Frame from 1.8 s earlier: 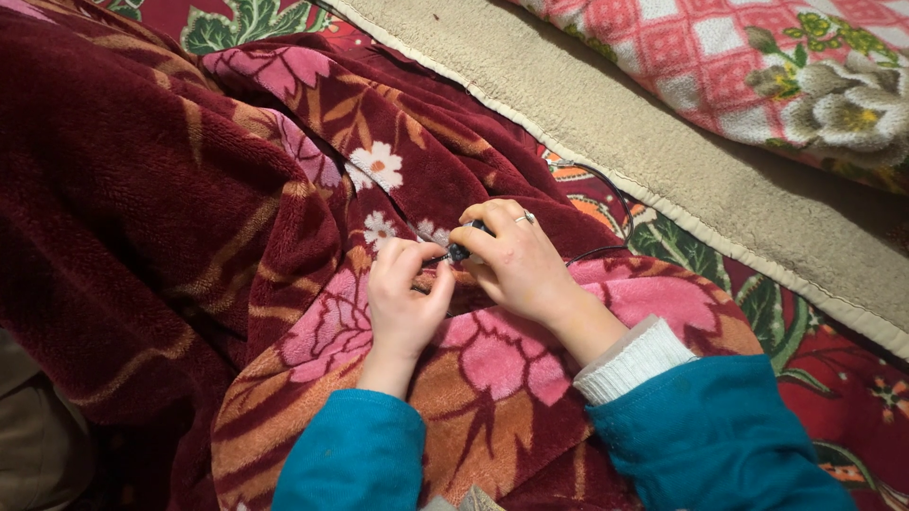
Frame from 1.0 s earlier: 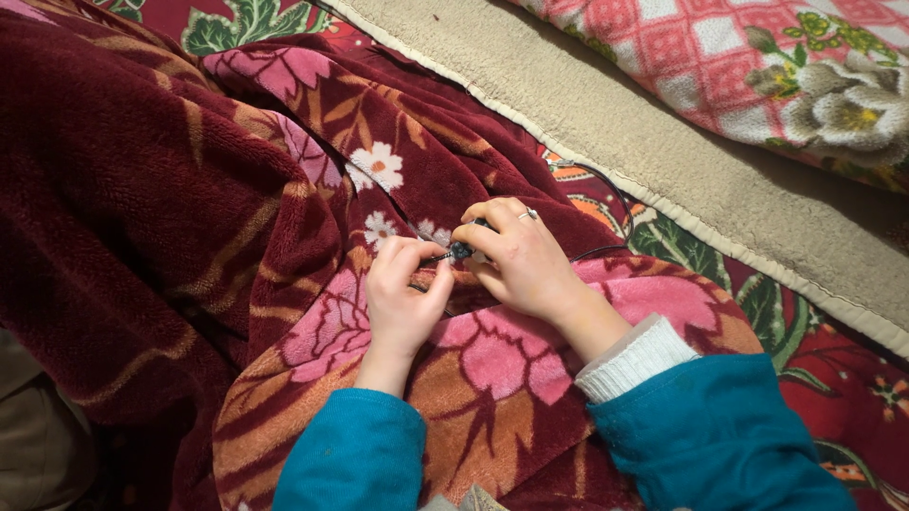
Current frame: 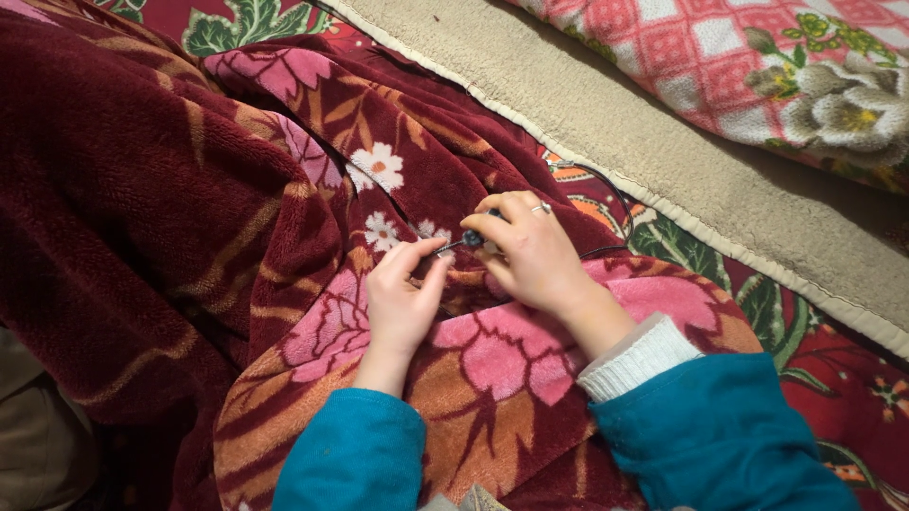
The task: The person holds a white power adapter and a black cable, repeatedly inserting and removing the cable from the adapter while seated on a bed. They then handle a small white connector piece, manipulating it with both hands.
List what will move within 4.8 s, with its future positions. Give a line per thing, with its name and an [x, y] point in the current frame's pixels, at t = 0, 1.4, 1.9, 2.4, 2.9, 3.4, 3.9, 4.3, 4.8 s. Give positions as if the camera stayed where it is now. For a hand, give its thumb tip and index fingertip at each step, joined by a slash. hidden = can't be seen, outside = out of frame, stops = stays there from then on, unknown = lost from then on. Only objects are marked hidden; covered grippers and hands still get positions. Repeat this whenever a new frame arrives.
white power adapter: [481, 234] [474, 244] [496, 227] [503, 246] [477, 272] [499, 271] stops
left hand: [448, 257]/[447, 240] [457, 264]/[461, 257] [446, 256]/[445, 252] [454, 260]/[453, 255] [435, 253]/[435, 241] [436, 252]/[439, 248] [449, 260]/[452, 258] stops
right hand: [484, 254]/[469, 226] [482, 262]/[462, 240] [504, 244]/[485, 218] [497, 257]/[491, 231] [475, 263]/[472, 250] [481, 250]/[472, 239] [475, 251]/[470, 247] [470, 255]/[464, 250] [482, 250]/[479, 246]

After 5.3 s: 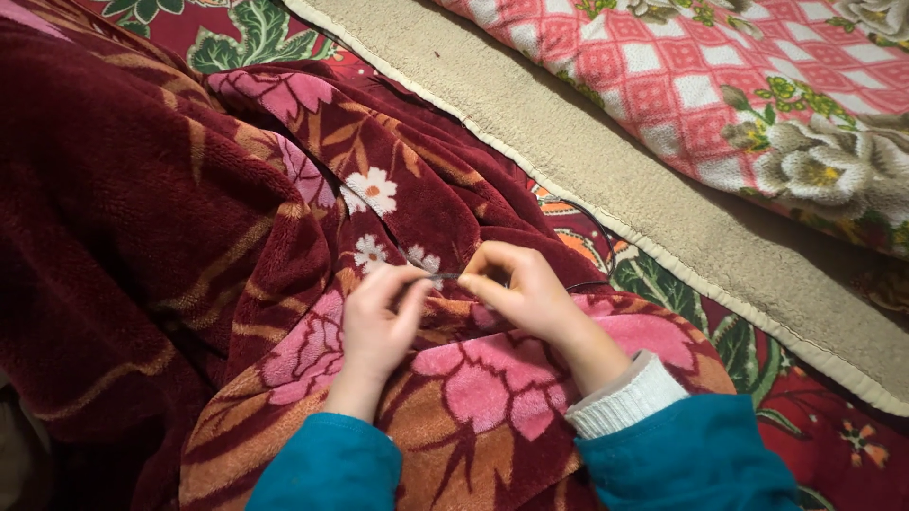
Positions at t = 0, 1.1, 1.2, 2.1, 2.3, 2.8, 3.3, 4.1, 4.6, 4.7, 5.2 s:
black cable with white connector: [446, 275] [387, 317] [372, 317] [303, 252] [313, 264] [308, 274] [363, 253] [365, 257] stops
left hand: [425, 282]/[428, 277] [484, 320]/[479, 270] [466, 306]/[471, 289] [443, 297]/[460, 263] [464, 298]/[465, 286] [463, 299]/[465, 291] [447, 291]/[469, 299] [463, 296]/[473, 282] [464, 294]/[474, 283] [463, 295]/[470, 282] [453, 294]/[451, 284]
right hand: [464, 279]/[465, 281] [484, 296]/[482, 296] [477, 302]/[481, 296] [488, 286]/[479, 275] [479, 303]/[469, 281] [492, 290]/[480, 244] [454, 291]/[444, 280] [456, 277]/[452, 261] [467, 264]/[460, 257] [467, 264]/[460, 257] [461, 268]/[459, 266]

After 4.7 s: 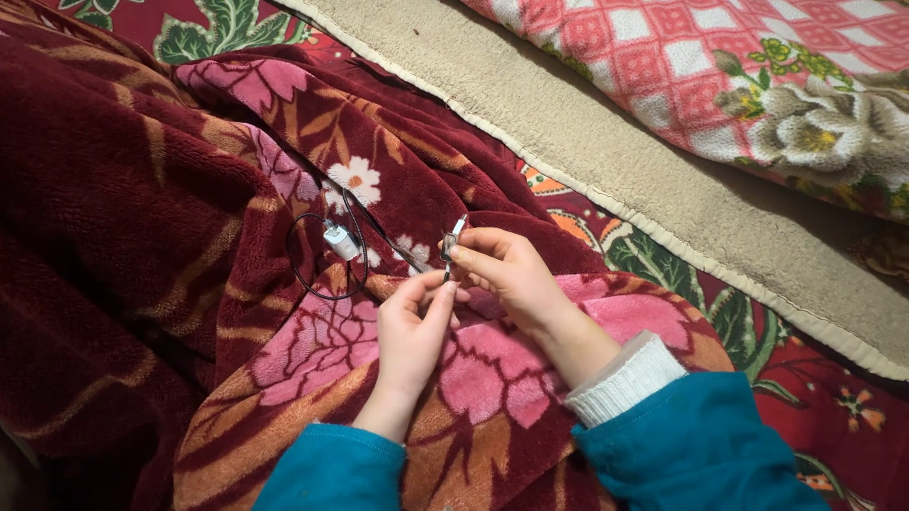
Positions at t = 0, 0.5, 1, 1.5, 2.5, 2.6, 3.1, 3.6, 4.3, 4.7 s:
left hand: [449, 286]/[456, 272] [439, 286]/[437, 276] [433, 282]/[429, 269] [427, 275]/[423, 261] [434, 276]/[434, 270] [432, 277]/[432, 270] [420, 274]/[423, 266] [429, 276]/[427, 266] [438, 278]/[439, 275] [438, 280]/[437, 278]
right hand: [452, 253]/[446, 247] [446, 259]/[444, 256] [436, 270]/[435, 261] [439, 276]/[435, 270] [445, 276]/[442, 270] [444, 275]/[442, 269] [437, 273]/[435, 267] [439, 273]/[436, 264] [446, 273]/[449, 273] [443, 273]/[450, 271]

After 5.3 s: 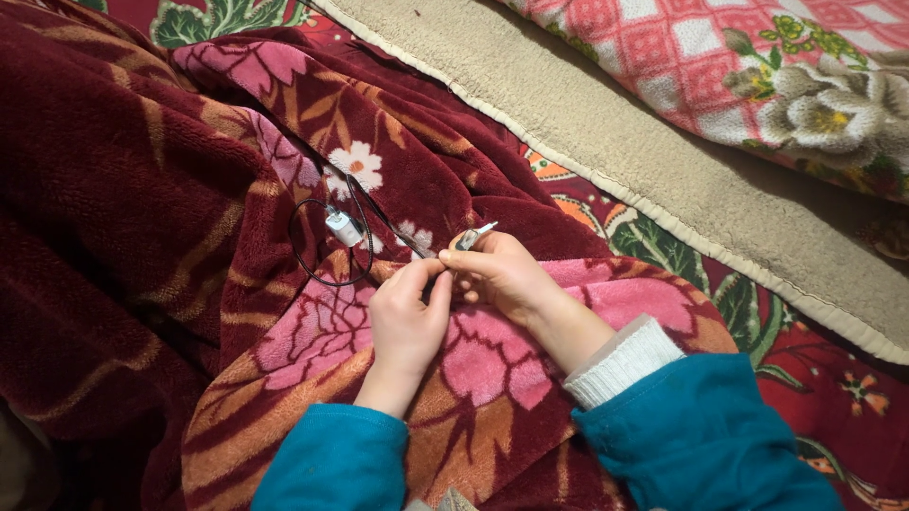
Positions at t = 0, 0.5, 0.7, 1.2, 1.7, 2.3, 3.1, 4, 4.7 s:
left hand: [446, 273]/[449, 269] [434, 264]/[437, 260] [441, 266]/[438, 262] [444, 273]/[447, 270] [432, 262]/[435, 257] [441, 267]/[442, 263] [434, 263]/[435, 258] [461, 301]/[460, 275] [436, 278]/[433, 265]

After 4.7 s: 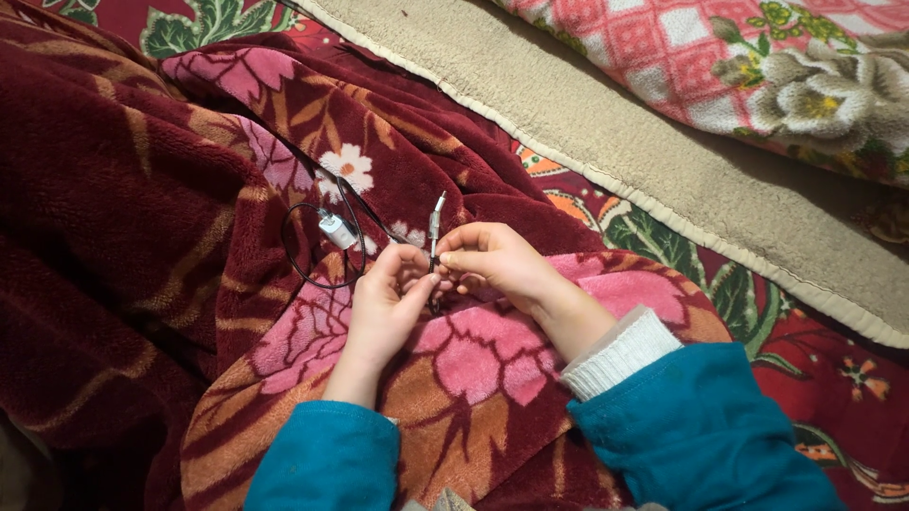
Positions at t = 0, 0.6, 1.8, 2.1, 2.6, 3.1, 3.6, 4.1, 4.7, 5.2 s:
left hand: [427, 277]/[423, 264] [425, 268]/[424, 254] [428, 272]/[434, 265] [437, 276]/[435, 268] [429, 275]/[423, 274] [434, 277]/[441, 264] [432, 274]/[437, 266] [433, 273]/[438, 265] [411, 262]/[413, 250] [424, 265]/[426, 255]
right hand: [441, 262]/[434, 257] [438, 265]/[433, 255] [449, 252]/[450, 248] [449, 254]/[447, 247] [443, 260]/[437, 252] [444, 259]/[436, 253] [443, 259]/[435, 251] [443, 259]/[435, 253] [444, 248]/[435, 231] [451, 239]/[453, 207]

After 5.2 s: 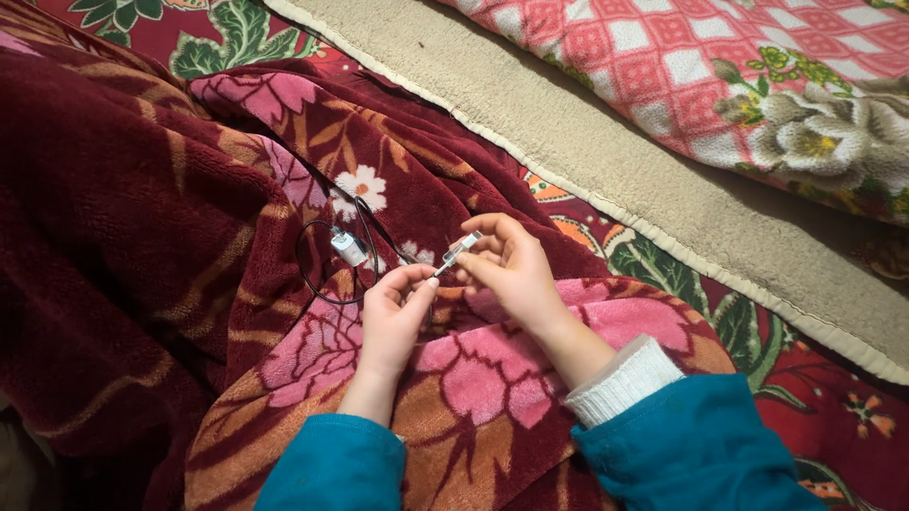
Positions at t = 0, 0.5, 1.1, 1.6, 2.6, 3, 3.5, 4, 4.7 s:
left hand: [433, 284]/[435, 274] [437, 278]/[437, 265] [434, 276]/[434, 271] [433, 289]/[441, 290] [397, 264]/[397, 256] [427, 278]/[431, 271] [420, 276]/[430, 271] [437, 299]/[448, 294] [407, 273]/[412, 268]
right hand: [461, 260]/[464, 229] [449, 272]/[444, 274] [451, 272]/[449, 265] [463, 283]/[452, 274] [444, 285]/[434, 277] [454, 253]/[440, 270] [443, 271]/[438, 268] [470, 283]/[465, 283] [439, 282]/[428, 273]

